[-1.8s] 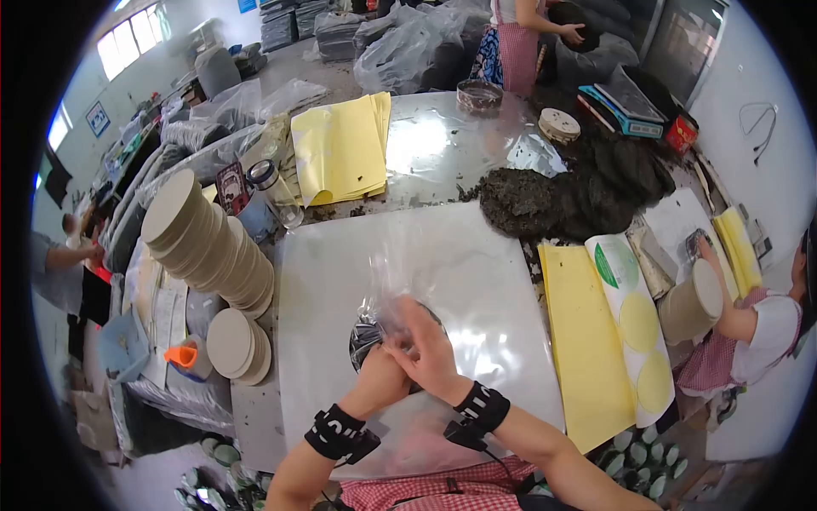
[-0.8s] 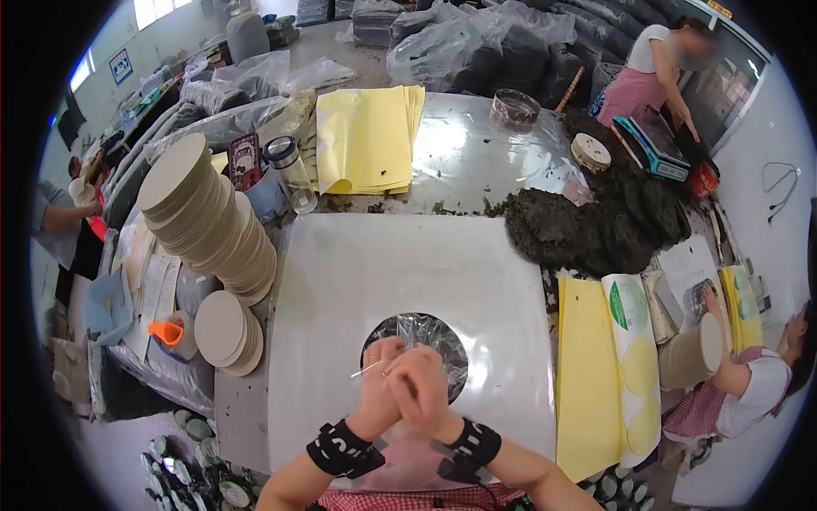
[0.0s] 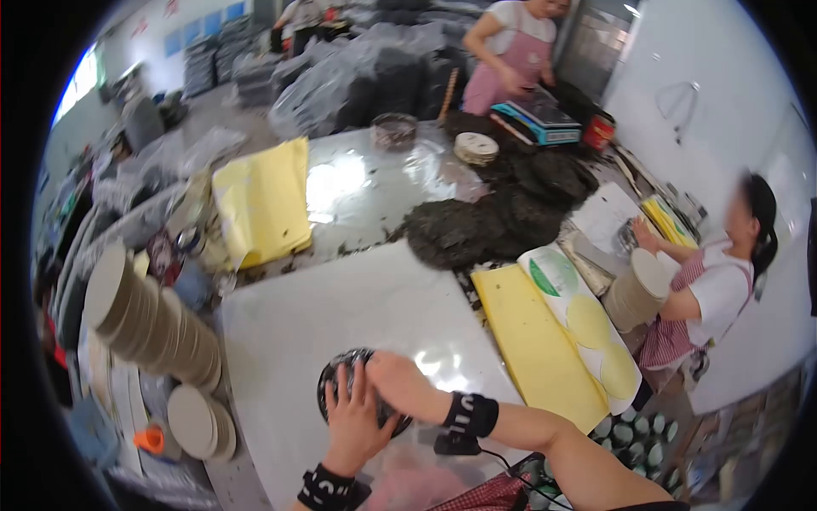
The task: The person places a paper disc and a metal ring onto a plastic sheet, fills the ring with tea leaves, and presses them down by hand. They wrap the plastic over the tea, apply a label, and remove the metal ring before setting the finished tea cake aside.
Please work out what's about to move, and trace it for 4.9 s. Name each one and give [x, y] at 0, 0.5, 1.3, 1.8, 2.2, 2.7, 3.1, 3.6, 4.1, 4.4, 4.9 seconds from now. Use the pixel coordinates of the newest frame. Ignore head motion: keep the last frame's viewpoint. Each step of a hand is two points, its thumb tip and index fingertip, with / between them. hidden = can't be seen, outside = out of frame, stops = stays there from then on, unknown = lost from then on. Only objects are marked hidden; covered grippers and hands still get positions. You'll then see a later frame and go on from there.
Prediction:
metal ring: [365, 395] [365, 395] [365, 395] [365, 395] [365, 395] [367, 398] [424, 414] [436, 418] [401, 437] [390, 459] [353, 391]
round green label: [554, 275] [556, 271] [582, 257] [361, 402] [357, 399] [355, 405] [357, 409] [367, 409] hidden hidden hidden
clear plastic sheet: hidden hidden hidden hidden hidden hidden hidden hidden [341, 366] [350, 369] [364, 386]
label backing sheet: [582, 326] [582, 326] [579, 306] [575, 325] stops
left hand: [396, 415]/[368, 375] [394, 420]/[366, 378] [392, 417]/[367, 378] [394, 421]/[381, 386] [374, 405]/[354, 375] [324, 408]/[316, 395] [387, 418]/[383, 398] [348, 414]/[321, 398] outside outside [315, 502]/[316, 496]
right hand: [375, 381]/[372, 373] [535, 281]/[540, 274] [596, 249]/[593, 243] [393, 435]/[380, 384] [359, 393]/[348, 357] [351, 434]/[324, 393] [378, 423]/[356, 396] [455, 396]/[451, 387] [432, 429]/[427, 406] [435, 493]/[417, 474] [403, 460]/[394, 429]

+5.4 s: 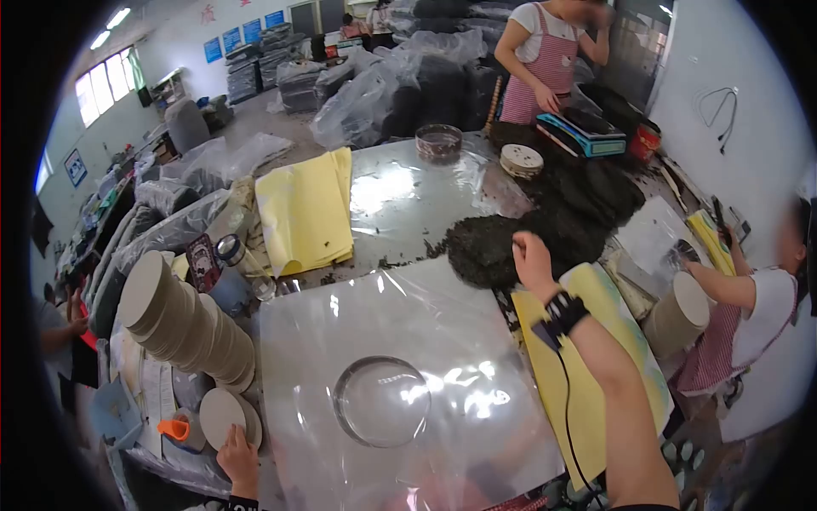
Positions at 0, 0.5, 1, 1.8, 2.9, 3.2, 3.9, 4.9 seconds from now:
paper disc: [223, 419] [223, 418] [374, 408] hidden hidden hidden hidden hidden
round clump of dark tea leaves: [485, 250] [490, 251] [487, 251] [389, 395] [391, 396] [386, 397] [383, 409] [381, 410]
left hand: [245, 446]/[237, 430] [245, 443]/[237, 429] [379, 451]/[378, 442] [348, 405]/[329, 372] [365, 403]/[355, 374] [294, 380]/[291, 373] [399, 472]/[372, 426] [391, 428]/[364, 395]
right hand: [508, 251]/[515, 244] [515, 220]/[520, 228] [517, 229]/[527, 225] [425, 387]/[428, 353] [392, 416]/[375, 389] [377, 435]/[349, 406] [407, 414]/[401, 397] [401, 418]/[383, 404]

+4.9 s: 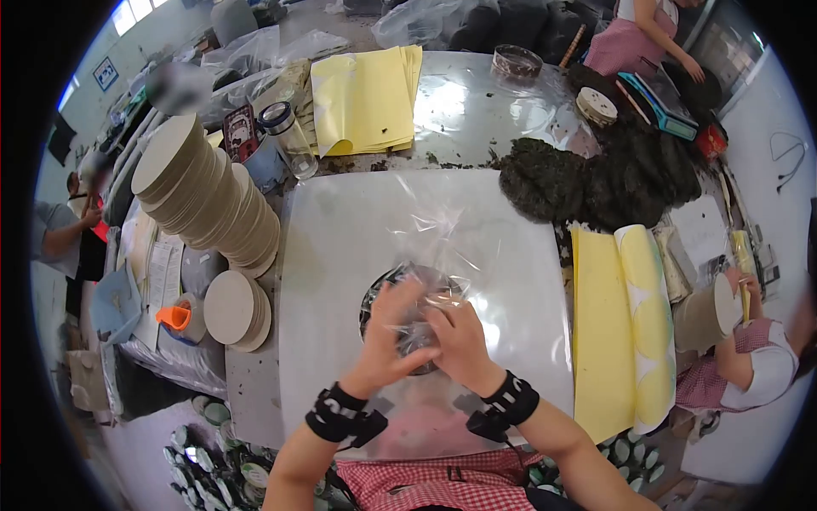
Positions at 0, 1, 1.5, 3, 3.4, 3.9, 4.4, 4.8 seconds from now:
clear plastic sheet: [419, 300] [414, 317] stops
round green label: hidden hidden hidden [668, 383] [667, 387] [461, 328] [406, 314] [408, 335]
label backing sheet: [646, 323] [646, 323] [646, 323] [676, 330] [664, 327] stops
left hand: [430, 341]/[410, 296] [434, 348]/[424, 299] [445, 346]/[423, 291] [443, 344]/[426, 291] [443, 346]/[430, 292] [444, 348]/[434, 303] [398, 335]/[382, 290] [396, 315]/[391, 285]
right hand: [441, 332]/[426, 311] [432, 335]/[433, 332] [535, 300]/[544, 288] [648, 396]/[656, 391] [677, 396]/[675, 392] [469, 374]/[488, 320] [399, 322]/[401, 276] [406, 323]/[405, 288]

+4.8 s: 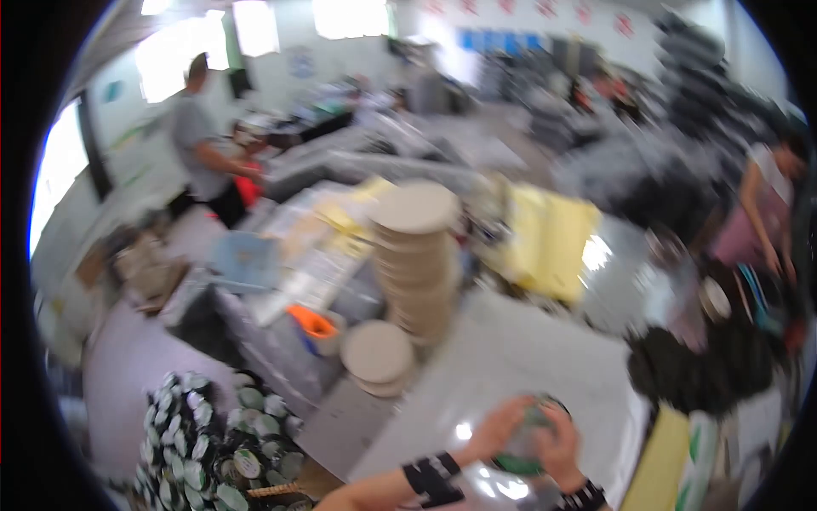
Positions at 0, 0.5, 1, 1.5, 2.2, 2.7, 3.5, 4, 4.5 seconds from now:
metal ring: [532, 437] [540, 450] [547, 466] [442, 495] [538, 426] stops
clear plastic sheet: hidden hidden [524, 409] [548, 430] [525, 428] stops
paper disc: [377, 350] [377, 350] [377, 350] [377, 350] [376, 348] [375, 350] [552, 421] [541, 438] hidden
round clump of dark tea leaves: hidden hidden hidden hidden [714, 358] [707, 359] [730, 339] [582, 406] [561, 416]
left hand: [523, 424]/[529, 401] [500, 443]/[495, 422] [395, 474]/[405, 474] [424, 455]/[422, 457] [385, 378]/[388, 360] [385, 384]/[386, 364] [552, 456]/[577, 429] [542, 393]/[550, 380] [526, 411]/[532, 385]
right hand: [534, 431]/[544, 407] [578, 447]/[577, 440] [577, 474]/[586, 458] outside/[481, 492] [642, 491]/[648, 481] [712, 369]/[722, 378] [737, 356]/[737, 353] [606, 418]/[629, 388] [569, 429]/[594, 411]

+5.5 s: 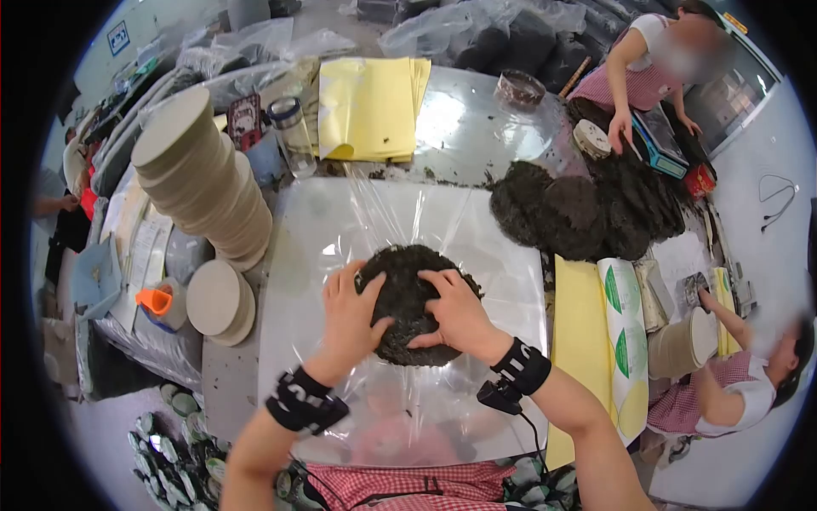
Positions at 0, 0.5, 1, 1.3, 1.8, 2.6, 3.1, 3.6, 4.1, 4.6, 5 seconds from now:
clear plastic sheet: [406, 319] [406, 319] [402, 318] [403, 319] [404, 337] [408, 307] [407, 334] [411, 338] [412, 341] [412, 328] [412, 328]
round clump of dark tea leaves: [415, 304] [411, 307] [406, 314] [405, 314] [403, 340] [415, 335] stops
left hand: [383, 318]/[385, 271] [389, 330]/[396, 283] [317, 236]/[312, 230] [299, 341]/[300, 319] [408, 404]/[396, 354] [404, 377]/[384, 340] [431, 365]/[413, 324] [415, 362]/[414, 322] [432, 375]/[422, 321] [435, 365]/[428, 311] [433, 357]/[429, 306]
right hand: [415, 342]/[430, 306] [414, 328]/[414, 285] [390, 347]/[365, 317] [391, 347]/[366, 315] [424, 371]/[421, 351] [419, 343]/[429, 315] [436, 337]/[441, 304] [411, 358]/[419, 323] [432, 367]/[432, 356] [450, 328]/[459, 302] [451, 327]/[454, 301]

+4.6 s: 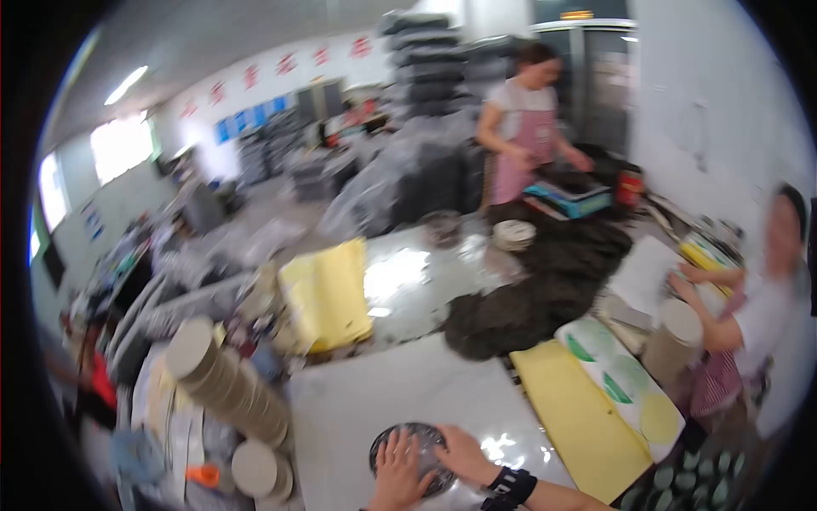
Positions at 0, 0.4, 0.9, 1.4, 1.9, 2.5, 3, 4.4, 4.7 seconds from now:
metal ring: [415, 460] [415, 460] [415, 460] [415, 460] [415, 460] [415, 460] [415, 460] outside [402, 470]
round green label: [625, 379] [625, 379] [625, 379] [625, 376] [595, 377] [404, 450] [406, 454] hidden hidden
clear plastic sheet: hidden hidden hidden hidden hidden hidden hidden [384, 463] [410, 484]
left hand: [436, 473]/[413, 438] [431, 468]/[411, 434] [430, 471]/[416, 436] [431, 469]/[416, 431] [431, 464]/[417, 433] [423, 464]/[410, 434] [364, 435]/[377, 420] outside outside
right hand: [437, 444]/[438, 424] [440, 443]/[433, 425] [435, 453]/[432, 447] [619, 384]/[625, 382] [584, 432]/[597, 407] [403, 446]/[405, 416] [404, 448]/[404, 422] outside outside/[413, 490]

